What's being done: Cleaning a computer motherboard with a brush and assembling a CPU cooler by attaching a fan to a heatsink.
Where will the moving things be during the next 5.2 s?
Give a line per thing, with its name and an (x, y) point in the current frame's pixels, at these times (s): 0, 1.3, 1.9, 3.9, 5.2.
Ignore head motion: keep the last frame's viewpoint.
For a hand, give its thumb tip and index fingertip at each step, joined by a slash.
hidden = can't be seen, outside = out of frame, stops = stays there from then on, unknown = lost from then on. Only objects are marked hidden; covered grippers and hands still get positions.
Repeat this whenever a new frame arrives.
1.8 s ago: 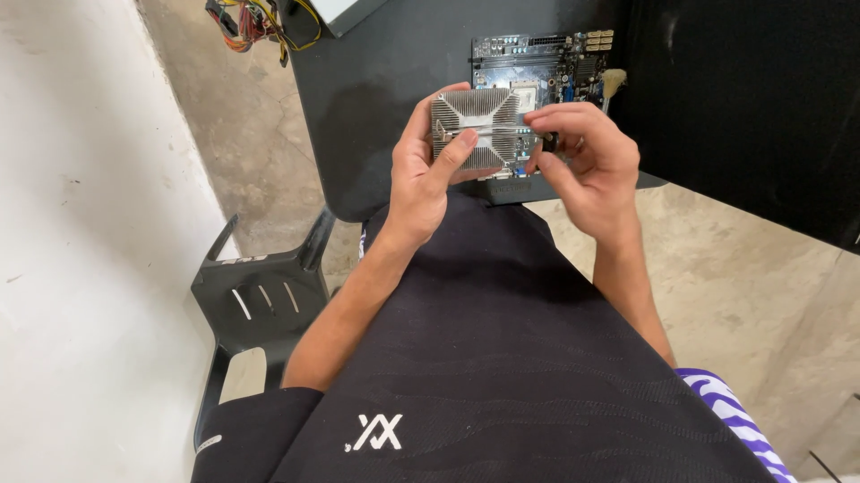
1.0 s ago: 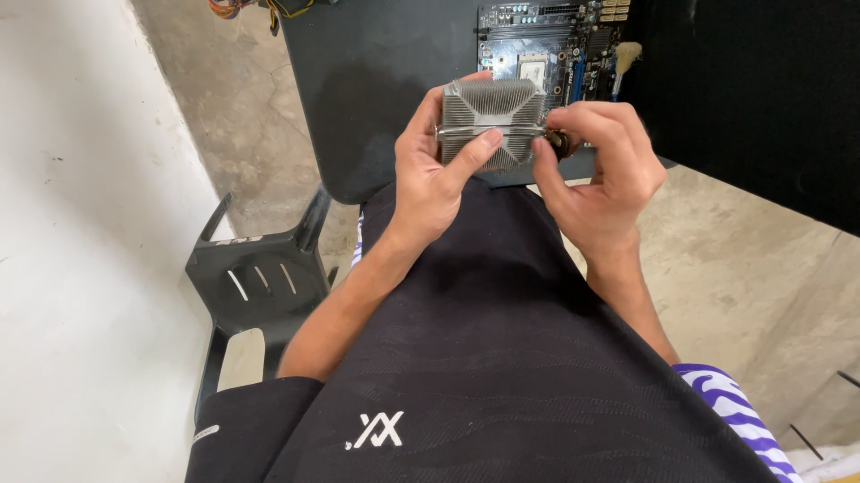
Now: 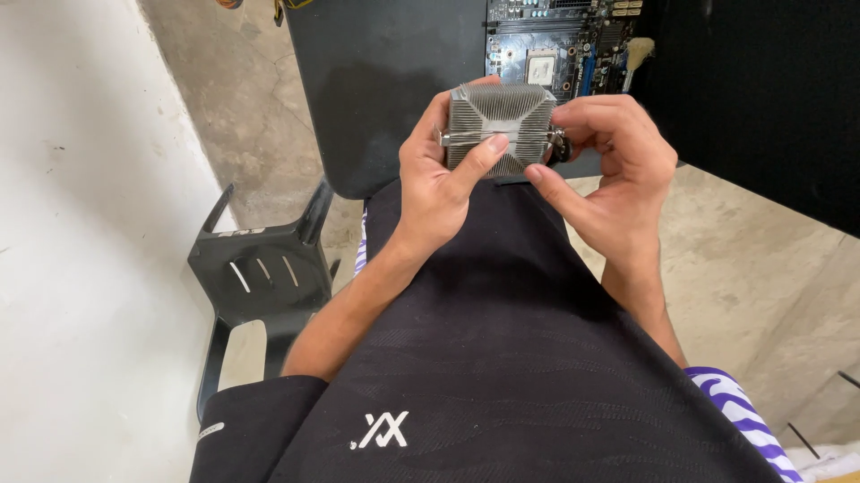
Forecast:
silver finned heatsink: (500, 131) (481, 110) (450, 66) (440, 76) (454, 91)
black cooler fan with wires: hidden hidden hidden outside (537, 23)
left hand: (502, 134)/(492, 90) (479, 113)/(479, 72) (450, 66)/(443, 37) (439, 81)/(434, 60) (441, 92)/(445, 52)
right hand: (531, 152)/(561, 122) (580, 39)/(569, 37) outside outside (520, 91)/outside

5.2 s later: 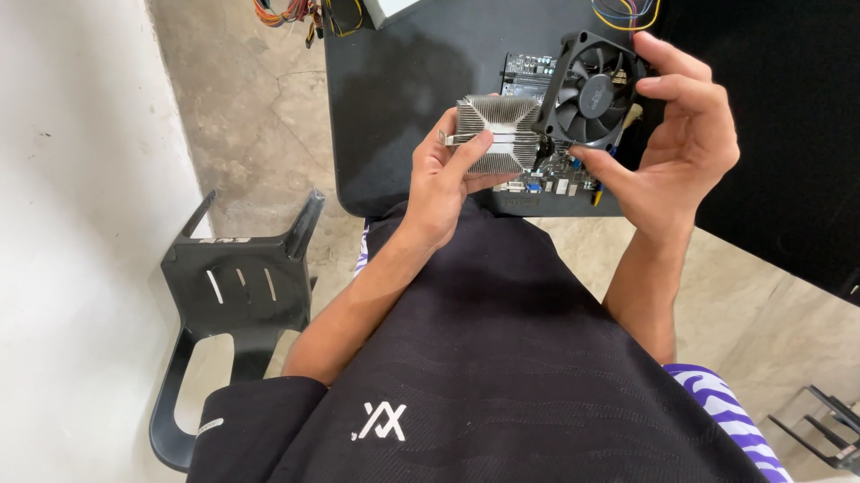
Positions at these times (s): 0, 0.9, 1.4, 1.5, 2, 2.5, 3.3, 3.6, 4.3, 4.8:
silver finned heatsink: (499, 136) (481, 141) (482, 143) (488, 142) (476, 149) (480, 155) (483, 159) (482, 160) (489, 159) (498, 158)
black cooler fan with wires: (593, 94) (516, 147) (505, 146) (505, 145) (510, 159) (523, 167) (535, 169) (530, 170) (520, 175) (497, 202)
left hand: (490, 135)/(494, 102) (464, 137)/(485, 118) (449, 125)/(491, 111) (471, 136)/(484, 113) (505, 166)/(493, 127) (518, 178)/(503, 128) (526, 190)/(509, 123) (527, 190)/(507, 128) (504, 180)/(500, 144) (506, 203)/(491, 144)
right hand: (570, 144)/(647, 84) (510, 186)/(553, 138) (497, 185)/(536, 138) (496, 183)/(536, 134) (506, 203)/(547, 149) (523, 205)/(576, 164) (534, 218)/(593, 169) (530, 207)/(584, 169) (514, 244)/(587, 150) (519, 208)/(570, 149)

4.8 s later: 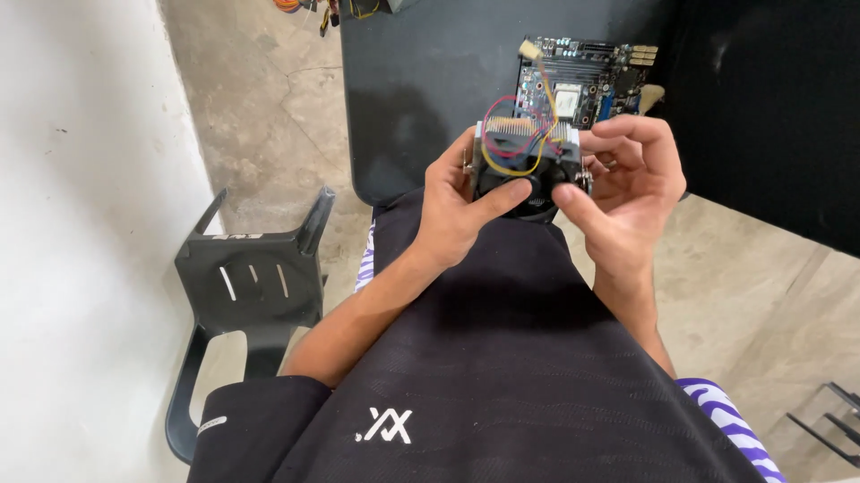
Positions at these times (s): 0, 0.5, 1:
silver finned heatsink: (524, 137) (531, 155) (515, 148)
black cooler fan with wires: (523, 182) (524, 196) (513, 149)
left hand: (532, 183)/(516, 123) (531, 195)/(521, 143) (518, 125)/(499, 88)
right hand: (548, 186)/(598, 125) (553, 207)/(587, 174) (568, 200)/(582, 115)

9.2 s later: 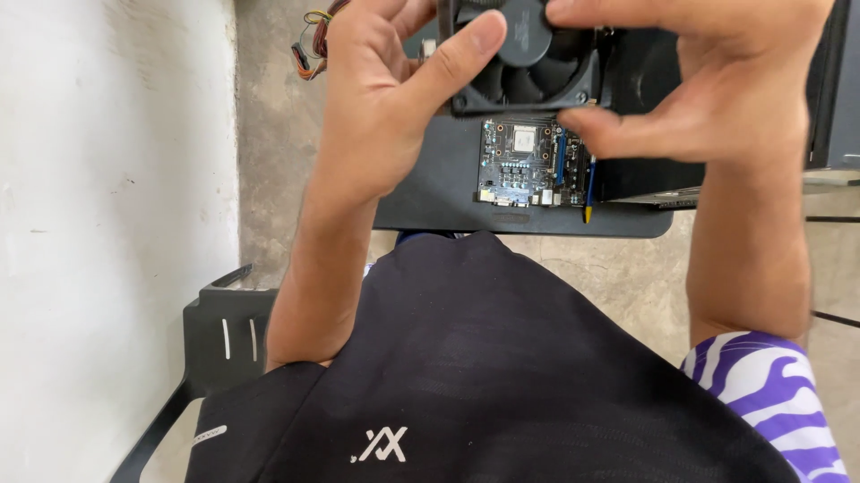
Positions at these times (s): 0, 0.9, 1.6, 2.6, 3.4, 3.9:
silver finned heatsink: (517, 60) (490, 174) (515, 161) (475, 148) (413, 168) (419, 167)
black cooler fan with wires: (524, 38) (473, 206) (508, 215) (472, 148) (413, 167) (420, 163)
left hand: (508, 48)/outside (455, 187)/(474, 135) (482, 171)/(490, 164) (471, 141)/(457, 121) (405, 186)/(400, 143) (401, 188)/(402, 142)
right hand: (542, 97)/(563, 23) (513, 208)/(541, 165) (543, 192)/(557, 176) (494, 146)/(492, 125) (428, 161)/(432, 157) (438, 172)/(443, 155)

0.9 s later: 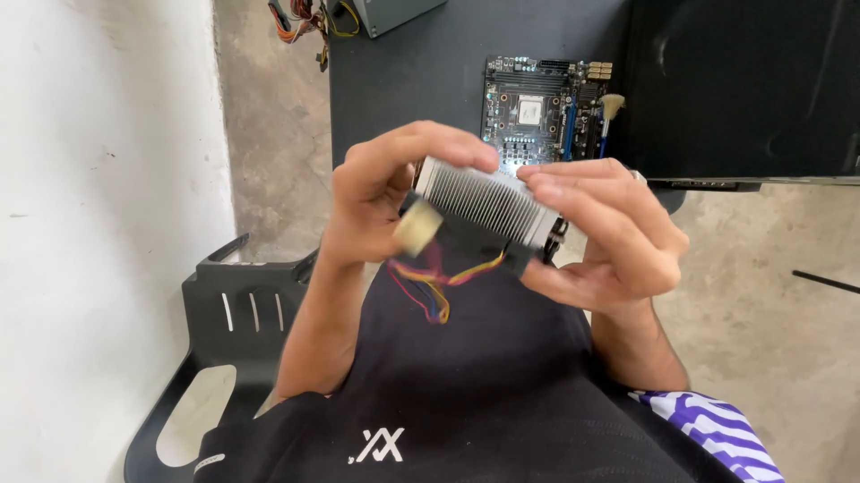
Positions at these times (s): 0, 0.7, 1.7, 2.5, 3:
silver finned heatsink: (486, 203) (516, 189) (473, 138) (408, 143) (414, 141)
black cooler fan with wires: (468, 239) (507, 253) (470, 139) (408, 142) (416, 138)
left hand: (446, 226)/(468, 159) (477, 206)/(487, 201) (468, 134)/(453, 108) (399, 164)/(393, 116) (395, 166)/(394, 115)
right hand: (513, 235)/(546, 189) (547, 219)/(565, 203) (494, 136)/(493, 109) (424, 136)/(429, 129) (435, 145)/(440, 127)

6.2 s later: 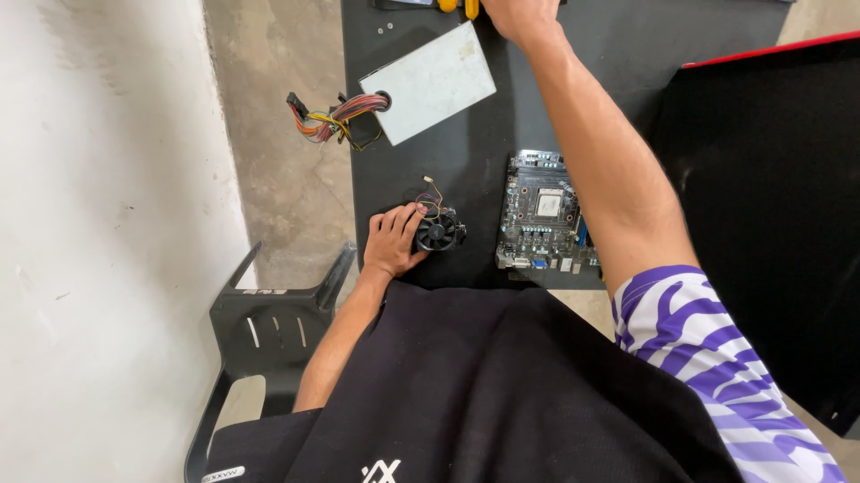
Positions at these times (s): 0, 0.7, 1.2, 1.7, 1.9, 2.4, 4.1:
silver finned heatsink: (438, 233) (428, 235) (424, 236) (423, 245) (424, 243) (425, 242) hidden
black cooler fan with wires: (435, 232) (426, 234) (424, 234) (425, 243) (426, 242) (427, 240) (426, 253)
orange-handled screwdriver: hidden hidden (508, 262) (443, 261) (442, 249) (439, 254) hidden
left hand: (431, 246)/(423, 206) (429, 250)/(414, 208) (425, 256)/(410, 217) (425, 263)/(410, 222) (426, 261)/(409, 220) (423, 258)/(410, 222) (454, 265)/(411, 218)

